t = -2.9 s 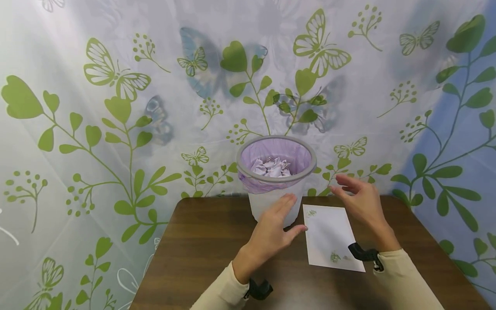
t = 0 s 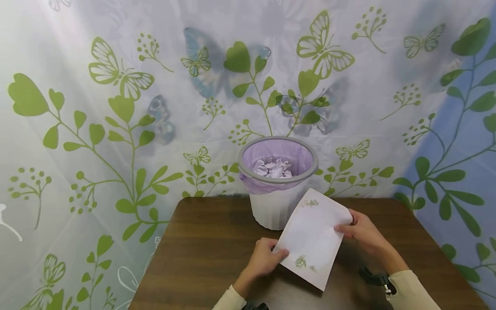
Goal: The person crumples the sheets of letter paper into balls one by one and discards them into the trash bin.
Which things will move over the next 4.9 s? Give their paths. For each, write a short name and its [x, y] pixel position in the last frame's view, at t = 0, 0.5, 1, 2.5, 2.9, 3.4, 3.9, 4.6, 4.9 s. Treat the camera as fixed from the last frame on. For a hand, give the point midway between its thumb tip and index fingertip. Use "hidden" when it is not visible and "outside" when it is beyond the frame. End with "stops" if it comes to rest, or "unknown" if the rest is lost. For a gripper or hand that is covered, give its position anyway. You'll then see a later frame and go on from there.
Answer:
white decorated letter paper: [313, 239] [292, 238] [284, 228] [274, 242] [276, 243] [282, 265] [283, 282] [276, 257] [279, 264]
left hand: [291, 254] [260, 248] [258, 242] [265, 245] [264, 244] [266, 244] [277, 264] [267, 248] [273, 256]
right hand: [339, 222] [335, 232] [325, 230] [295, 231] [292, 235] [296, 241] [287, 253] [287, 242] [289, 246]

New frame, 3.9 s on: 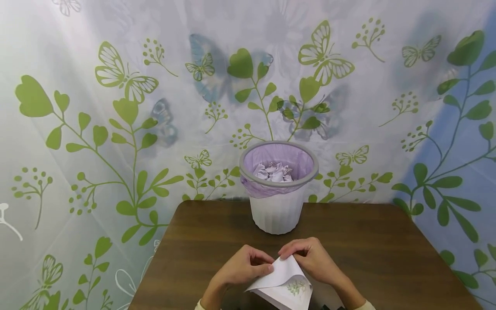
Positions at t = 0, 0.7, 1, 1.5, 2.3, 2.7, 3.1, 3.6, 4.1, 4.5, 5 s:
white decorated letter paper: [284, 284] [277, 259] [280, 267] [281, 262] [280, 257] [278, 262] [280, 263] [273, 247] [274, 250] [276, 256] [278, 259]
left hand: [277, 267] [268, 251] [274, 259] [276, 259] [276, 250] [274, 250] [276, 255] [268, 245] [270, 247] [277, 253] [276, 258]
right hand: [287, 256] [287, 245] [290, 249] [289, 235] [283, 245] [283, 250] [286, 252] [283, 235] [280, 242] [282, 248] [285, 252]

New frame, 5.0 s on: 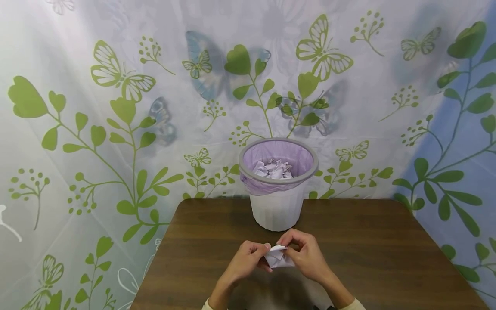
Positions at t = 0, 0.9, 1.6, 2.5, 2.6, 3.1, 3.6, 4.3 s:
white decorated letter paper: [277, 257] [274, 250] [274, 247] [272, 237] [272, 237] [272, 245] [274, 248] [267, 246]
left hand: [276, 255] [273, 249] [278, 247] [273, 241] [273, 240] [273, 243] [274, 245] [270, 244]
right hand: [285, 250] [283, 245] [283, 247] [277, 236] [276, 237] [277, 243] [278, 244] [274, 244]

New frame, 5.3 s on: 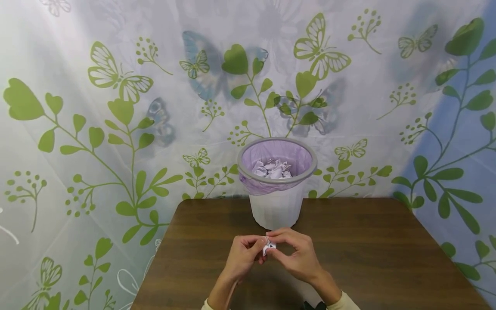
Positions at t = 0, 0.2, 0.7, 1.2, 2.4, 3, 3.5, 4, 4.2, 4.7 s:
white decorated letter paper: [268, 247] [266, 245] [269, 234] stops
left hand: [273, 244] [273, 242] [270, 235] [268, 237] [269, 231] stops
right hand: [272, 249] [273, 245] [277, 236] [274, 231] [275, 232] [273, 229] [272, 237] [271, 230] stops

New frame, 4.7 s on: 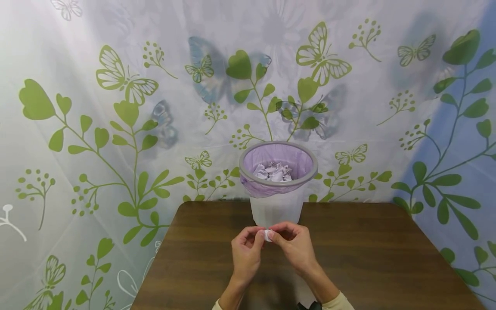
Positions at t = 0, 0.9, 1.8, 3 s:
white decorated letter paper: [268, 235] [266, 233] [270, 210] [277, 162]
left hand: [268, 233] [267, 232] [273, 214] [278, 162]
right hand: [272, 233] [271, 234] [279, 213] [283, 164]

